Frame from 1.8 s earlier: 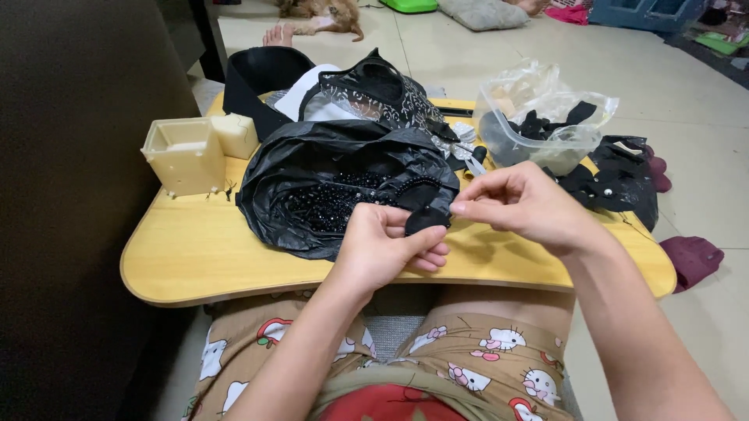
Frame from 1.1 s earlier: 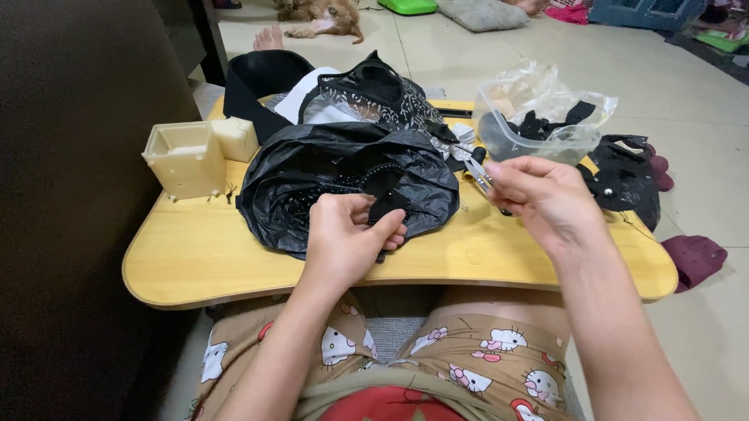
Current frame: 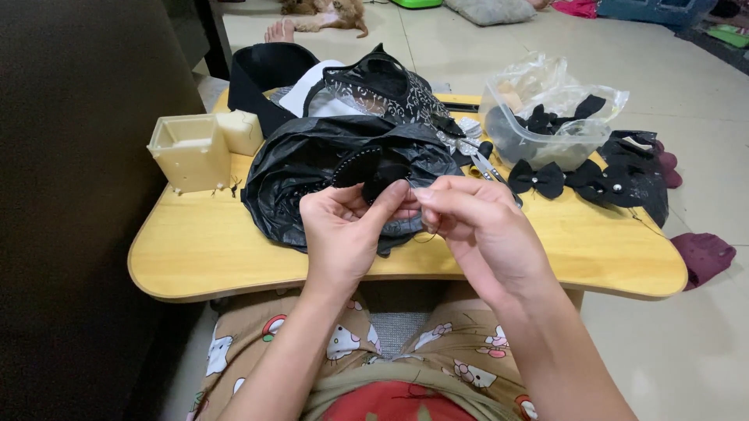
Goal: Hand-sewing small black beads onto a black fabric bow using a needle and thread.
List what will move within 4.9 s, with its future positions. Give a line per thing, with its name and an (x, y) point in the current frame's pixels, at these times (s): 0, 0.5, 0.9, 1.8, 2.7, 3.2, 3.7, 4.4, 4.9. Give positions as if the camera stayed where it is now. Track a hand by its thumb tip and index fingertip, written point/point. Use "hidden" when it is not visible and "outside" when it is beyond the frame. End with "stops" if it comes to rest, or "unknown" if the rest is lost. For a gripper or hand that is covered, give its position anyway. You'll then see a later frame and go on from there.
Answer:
black fabric bow with beaded edges: (372, 173) (373, 177) (372, 178) (371, 175) (373, 179) (373, 175) (375, 171) (383, 180) (384, 182)
left hand: (401, 183)/(397, 183) (405, 187)/(400, 182) (405, 187)/(400, 180) (406, 189)/(398, 183) (406, 190)/(401, 184) (404, 187)/(396, 183) (404, 190)/(396, 187) (409, 195)/(402, 195) (415, 201)/(411, 199)
right hand: (426, 194)/(427, 216) (425, 196)/(431, 218) (425, 199)/(431, 219) (419, 203)/(419, 216) (421, 209)/(427, 224) (400, 208)/(402, 223) (398, 208)/(398, 222) (394, 209)/(390, 220) (413, 185)/(418, 215)

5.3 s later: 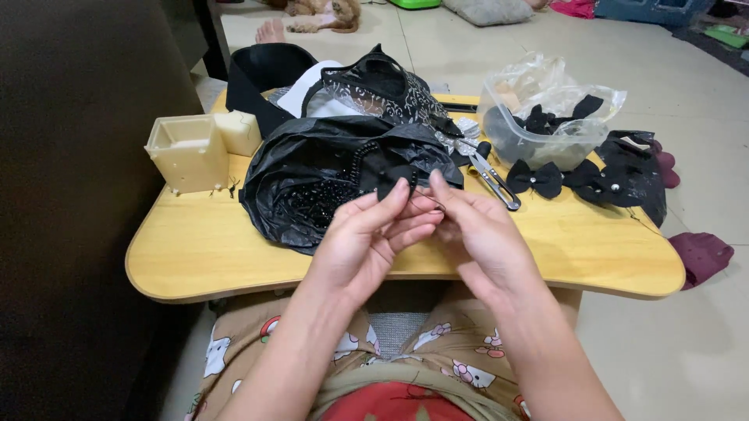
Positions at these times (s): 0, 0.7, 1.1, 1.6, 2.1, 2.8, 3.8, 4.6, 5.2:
black fabric bow with beaded edges: (385, 172) (393, 183) (399, 188) (416, 194) (425, 227) (412, 193) (411, 197) stops
sewing needle with black thread: hidden hidden (459, 175) hidden hidden (456, 183) (450, 186) stops
left hand: (400, 186)/(416, 194) (402, 197)/(416, 205) (404, 194)/(419, 211) (426, 208)/(429, 212) (450, 231)/(449, 239) (432, 183)/(436, 193) (435, 187)/(438, 194) stops
right hand: (435, 174)/(420, 192) (525, 160)/(514, 169) (473, 159)/(456, 176) (440, 198)/(440, 199) (443, 211)/(449, 216) (464, 181)/(459, 184) (455, 188)/(451, 190) (449, 199)/(451, 198) (454, 197)/(451, 197)

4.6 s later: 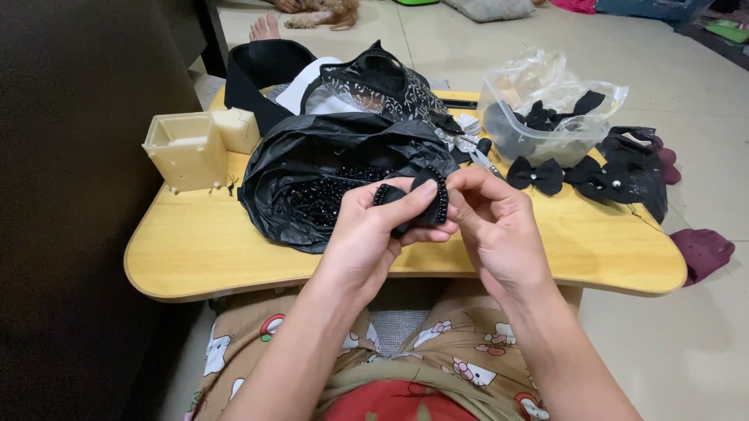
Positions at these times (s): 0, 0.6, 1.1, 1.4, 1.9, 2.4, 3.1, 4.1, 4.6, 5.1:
black fabric bow with beaded edges: (412, 199) (409, 199) (413, 202) (418, 206) (416, 204) (406, 205) (387, 202) (395, 202) stops
sewing needle with black thread: (447, 187) (446, 188) (449, 190) (449, 188) (448, 184) (447, 180) (478, 158) (426, 201) stops
left hand: (435, 186)/(439, 194) (433, 187)/(436, 196) (438, 189)/(441, 194) (440, 193)/(444, 200) (439, 194)/(443, 200) (424, 199)/(430, 204) (406, 200)/(404, 207) (412, 196)/(410, 203) (411, 197)/(409, 201) (413, 198)/(415, 205)
right hand: (447, 195)/(448, 195) (451, 194)/(449, 194) (450, 195)/(453, 197) (449, 205)/(451, 199) (449, 206)/(447, 194) (449, 190)/(454, 176) (482, 176)/(479, 172) (440, 217)/(434, 212) (440, 218)/(434, 215) (439, 217)/(434, 208)

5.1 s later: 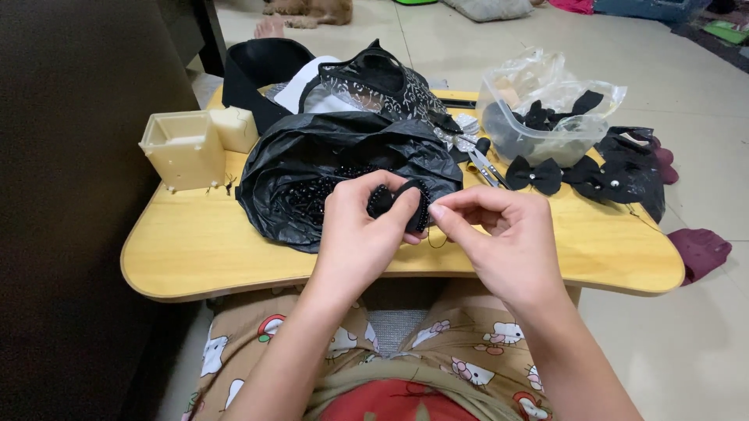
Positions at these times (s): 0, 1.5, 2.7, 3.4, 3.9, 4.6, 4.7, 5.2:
black fabric bow with beaded edges: (398, 203) (399, 211) (397, 191) (444, 231) stops
sewing needle with black thread: (428, 206) (426, 212) (484, 172) (439, 174) (415, 206) (425, 211) stops
left hand: (414, 198)/(415, 205) (401, 185)/(384, 175) (404, 208)/(408, 219) (389, 194)/(387, 175) (404, 200)/(403, 183) (425, 214)/(418, 197) (425, 214)/(418, 198) (423, 219)/(415, 204)
right hand: (439, 217)/(434, 208) (434, 220)/(428, 223) (505, 163)/(491, 167) (445, 178)/(442, 170) (426, 213)/(424, 207) (433, 218)/(429, 214) stops

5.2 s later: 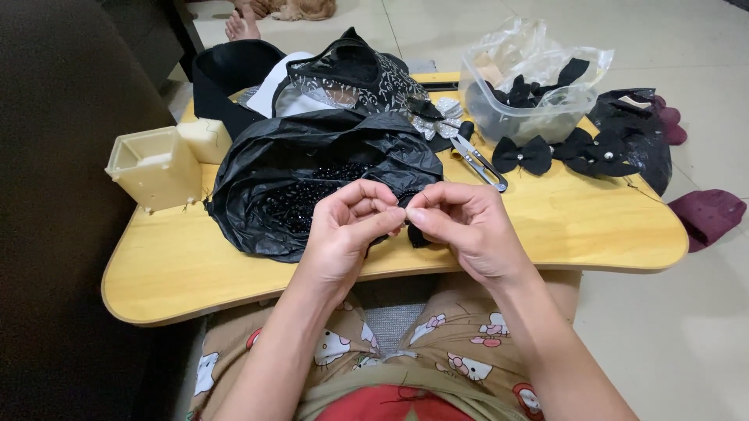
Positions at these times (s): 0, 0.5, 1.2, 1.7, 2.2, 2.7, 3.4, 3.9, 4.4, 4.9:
left hand: (404, 215)/(395, 200) (408, 216)/(399, 203) (406, 211)/(398, 201) (406, 214)/(399, 201) (396, 202)/(396, 190) (400, 206)/(396, 189) (402, 209)/(399, 191) (398, 205)/(397, 191) (401, 209)/(397, 191) (403, 213)/(401, 193)
right hand: (413, 216)/(411, 214) (414, 213)/(412, 213) (412, 210)/(410, 212) (411, 210)/(407, 213) (405, 208)/(400, 206) (404, 210)/(401, 208) (406, 211)/(403, 209) (403, 209)/(398, 206) (405, 213)/(402, 209) (406, 212)/(407, 211)

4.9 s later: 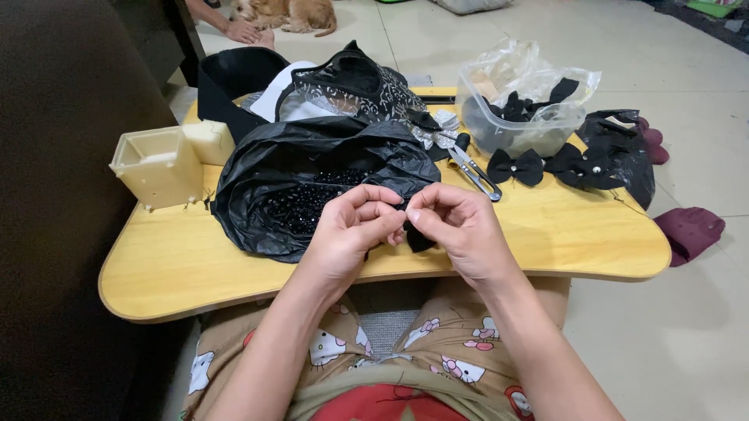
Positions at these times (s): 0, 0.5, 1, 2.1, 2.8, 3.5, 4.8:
sewing needle with black thread: (406, 212) (402, 206) (404, 207) (404, 202) (410, 207) (416, 187) (387, 177)
left hand: (403, 216)/(400, 197) (400, 210)/(398, 196) (402, 211)/(400, 197) (402, 208)/(403, 200) (408, 217)/(405, 203) (355, 190)/(352, 186) (323, 212)/(318, 197)
right hand: (406, 215)/(407, 215) (405, 210)/(401, 209) (407, 213)/(401, 213) (407, 204)/(402, 211) (410, 204)/(409, 215) (436, 183)/(416, 183) (394, 179)/(389, 183)

